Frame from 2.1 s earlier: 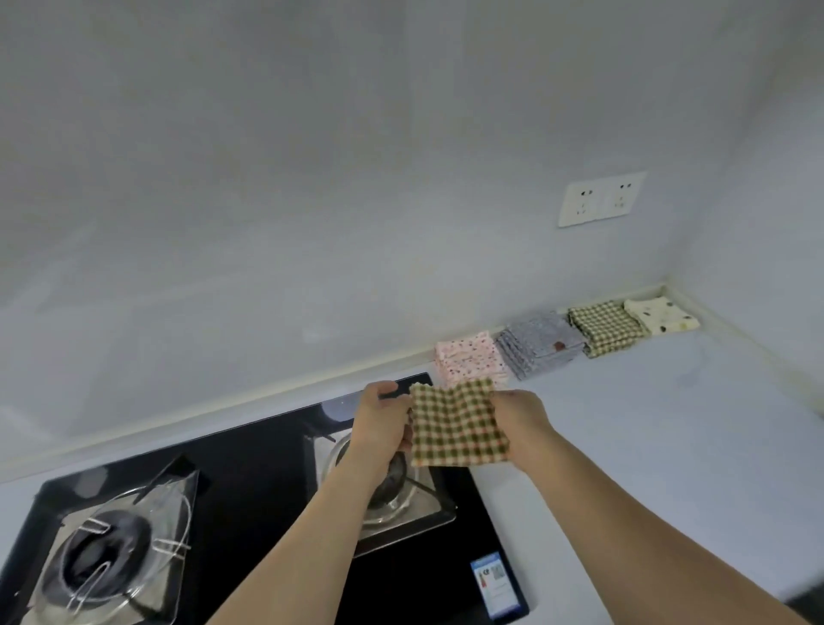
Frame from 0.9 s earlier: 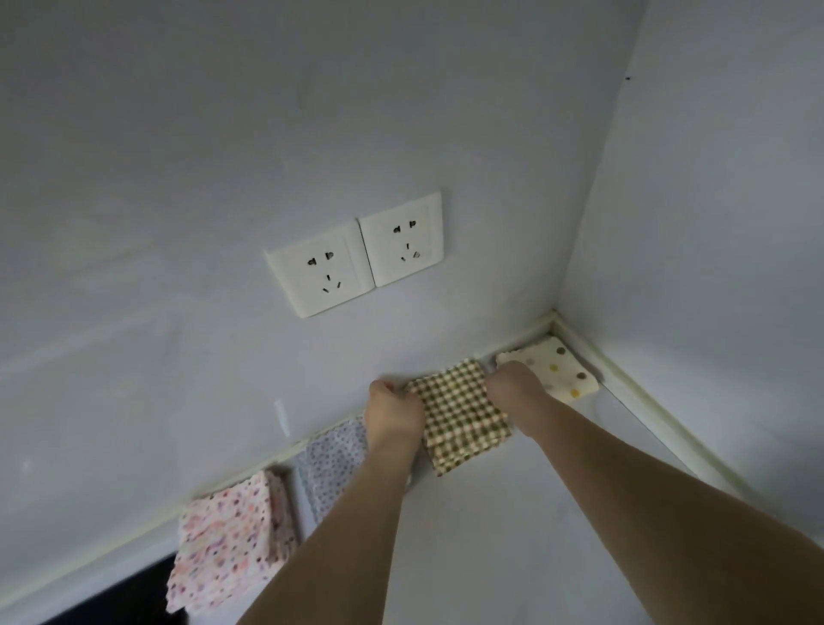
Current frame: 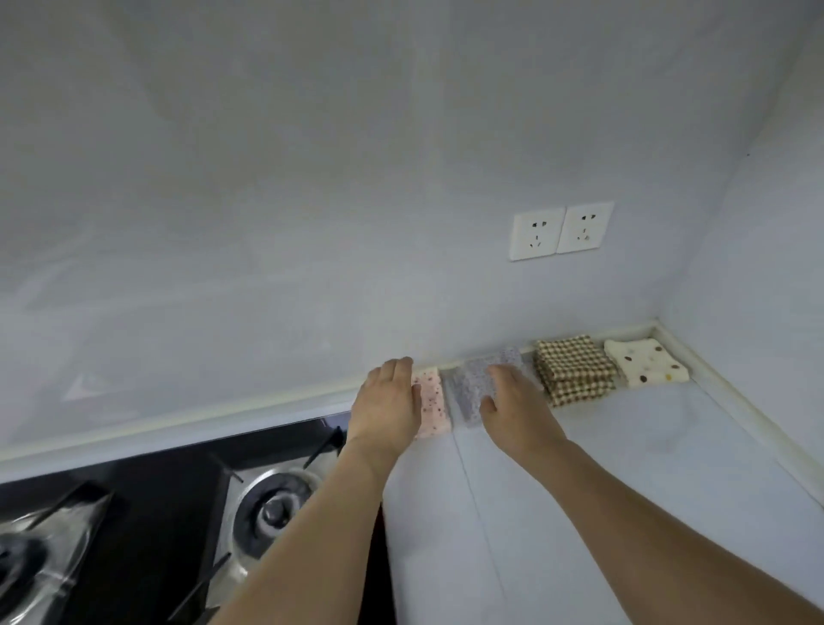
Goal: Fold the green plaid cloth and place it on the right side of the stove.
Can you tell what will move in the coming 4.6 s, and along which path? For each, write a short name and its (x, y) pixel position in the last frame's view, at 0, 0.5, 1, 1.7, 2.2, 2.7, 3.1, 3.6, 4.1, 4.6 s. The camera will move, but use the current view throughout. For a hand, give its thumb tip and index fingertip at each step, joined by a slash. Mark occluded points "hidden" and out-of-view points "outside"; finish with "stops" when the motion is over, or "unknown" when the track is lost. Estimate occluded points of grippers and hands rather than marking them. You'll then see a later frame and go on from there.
left hand: (413, 380)/(407, 352) (178, 469)/(181, 432) outside outside outside outside outside outside outside outside
right hand: (487, 396)/(489, 373) (274, 457)/(285, 415) outside outside outside outside outside outside outside outside

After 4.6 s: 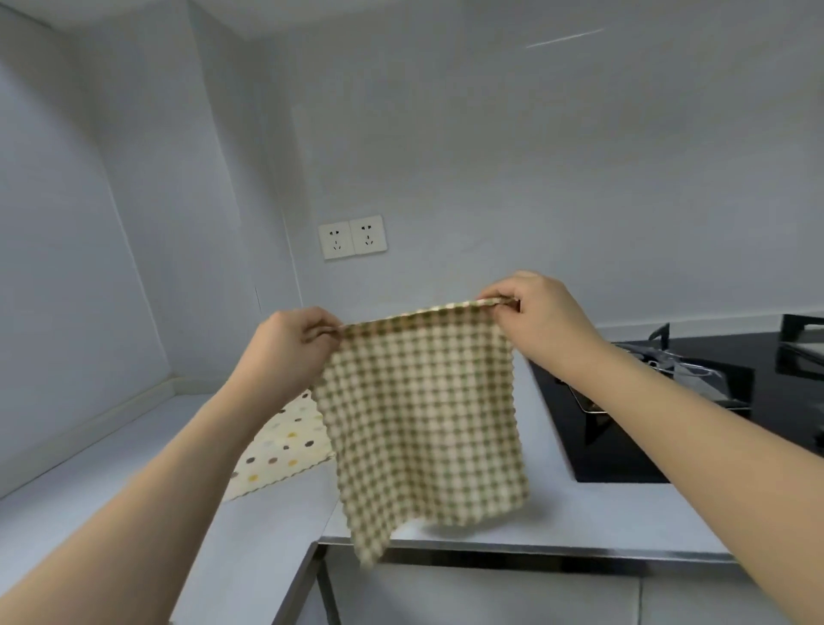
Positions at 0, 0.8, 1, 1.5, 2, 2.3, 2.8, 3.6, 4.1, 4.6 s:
green plaid cloth: (425, 419) (424, 465) (422, 469) (422, 469) (429, 469) (422, 462) (443, 443) (427, 477) (428, 487) (430, 468)
left hand: (332, 332)/(345, 333) (347, 478)/(361, 473) (350, 500)/(366, 502) (361, 501)/(365, 505) (376, 457)/(361, 475) (358, 454)/(350, 465) (357, 423)/(361, 437) (366, 474)/(371, 463) (363, 547)/(378, 525) (398, 434)/(397, 446)
right hand: (496, 300)/(472, 301) (502, 451)/(481, 449) (504, 466)/(483, 461) (474, 491)/(478, 463) (476, 481)/(481, 472) (478, 488)/(481, 456) (517, 369)/(502, 377) (406, 458)/(424, 428) (441, 557)/(439, 535) (462, 442)/(482, 471)

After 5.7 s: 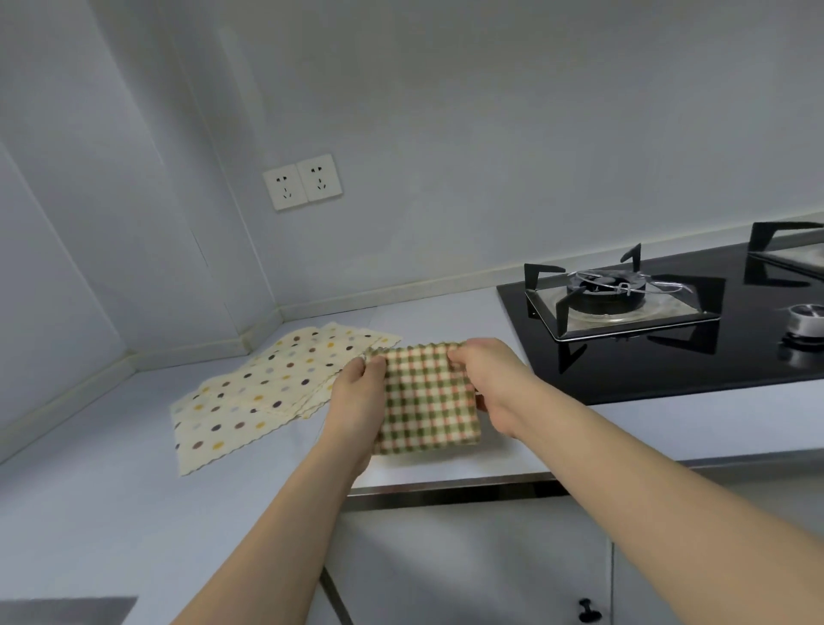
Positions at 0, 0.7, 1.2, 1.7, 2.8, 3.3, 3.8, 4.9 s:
green plaid cloth: (425, 398) (401, 402) (403, 287) (535, 74) outside outside outside outside
left hand: (377, 355)/(381, 377) (352, 351)/(360, 375) (372, 291)/(370, 307) (485, 125)/(486, 131) outside outside outside outside
right hand: (452, 355)/(445, 348) (443, 324)/(443, 350) (440, 269)/(435, 291) (578, 123)/(569, 152) outside outside outside outside

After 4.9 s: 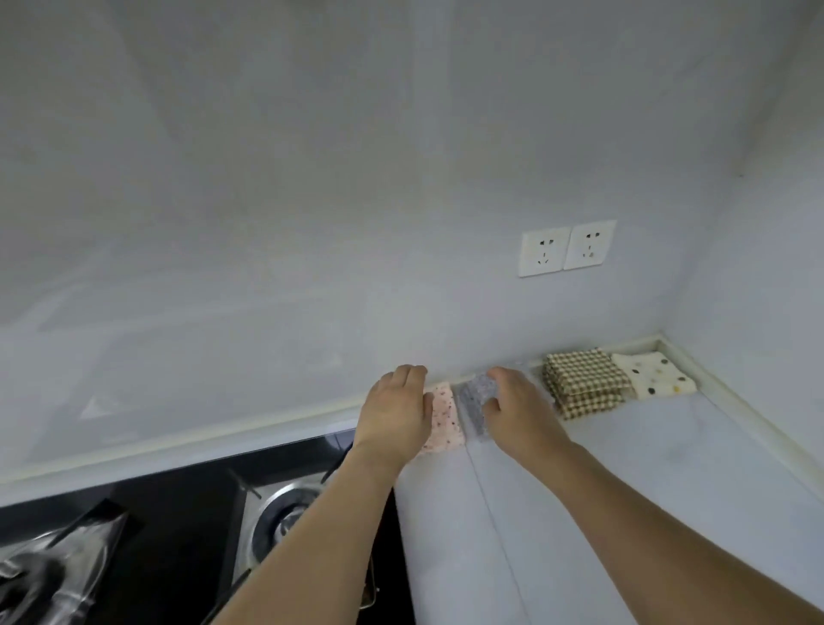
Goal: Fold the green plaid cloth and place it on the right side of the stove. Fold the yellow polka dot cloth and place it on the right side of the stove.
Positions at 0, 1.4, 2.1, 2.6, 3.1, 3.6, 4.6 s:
left hand: (425, 388)/(423, 365) outside outside outside outside outside outside
right hand: (489, 397)/(489, 374) outside outside outside outside outside outside

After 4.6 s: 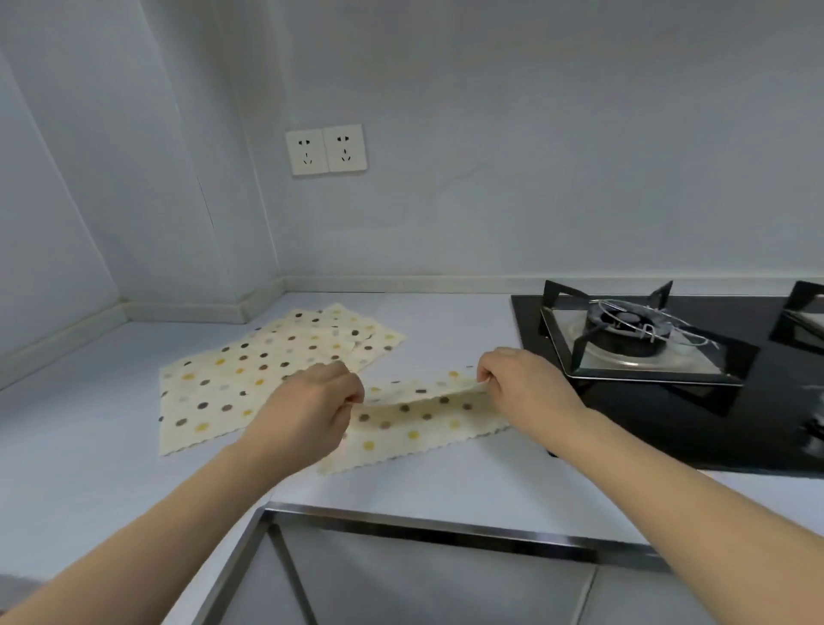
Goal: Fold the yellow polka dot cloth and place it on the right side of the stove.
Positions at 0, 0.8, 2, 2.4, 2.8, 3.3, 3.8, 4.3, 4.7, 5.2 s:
yellow polka dot cloth: (415, 415) (416, 405) (437, 421) (417, 433) (419, 432) (420, 425) (422, 424) (414, 427) stops
left hand: (342, 399)/(356, 404) (332, 411)/(339, 423) (346, 407)/(336, 413) (327, 417)/(334, 430) (320, 421)/(330, 424) (332, 422)/(322, 439) (337, 423)/(315, 443) stops
right hand: (499, 373)/(480, 373) (470, 436)/(469, 415) (532, 336)/(522, 349) (455, 364)/(470, 352) (404, 412)/(433, 386) (364, 471)/(401, 419) (433, 405)/(467, 398) (429, 380)/(456, 374) (461, 369)/(465, 368) (377, 412)/(401, 386)

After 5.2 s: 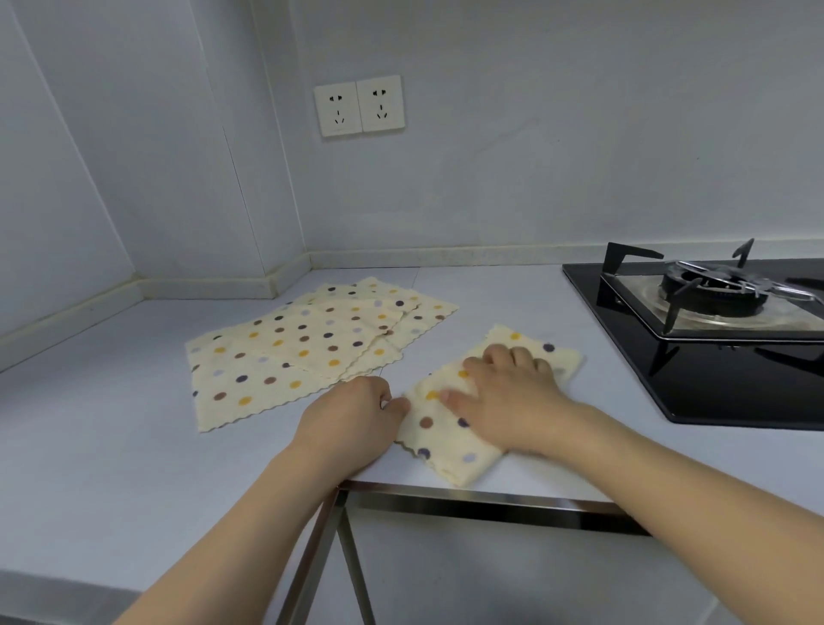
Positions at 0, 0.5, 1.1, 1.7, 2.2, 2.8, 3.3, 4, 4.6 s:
yellow polka dot cloth: (476, 399) (484, 400) (512, 439) (497, 395) (487, 383) (483, 357) (479, 359) (475, 364) (480, 340)
left hand: (401, 388)/(379, 413) (402, 453)/(416, 420) (463, 437)/(442, 438) (469, 341)/(453, 339) (473, 335)/(476, 328) (447, 304)/(452, 314) (468, 318)/(469, 288) (470, 306)/(461, 324) (455, 282)/(463, 271)
right hand: (450, 376)/(469, 350) (468, 529)/(489, 490) (547, 425)/(572, 455) (539, 349)/(545, 356) (531, 332)/(529, 339) (512, 325)/(525, 330) (508, 342)/(512, 333) (501, 348)/(500, 337) (522, 326)/(537, 302)

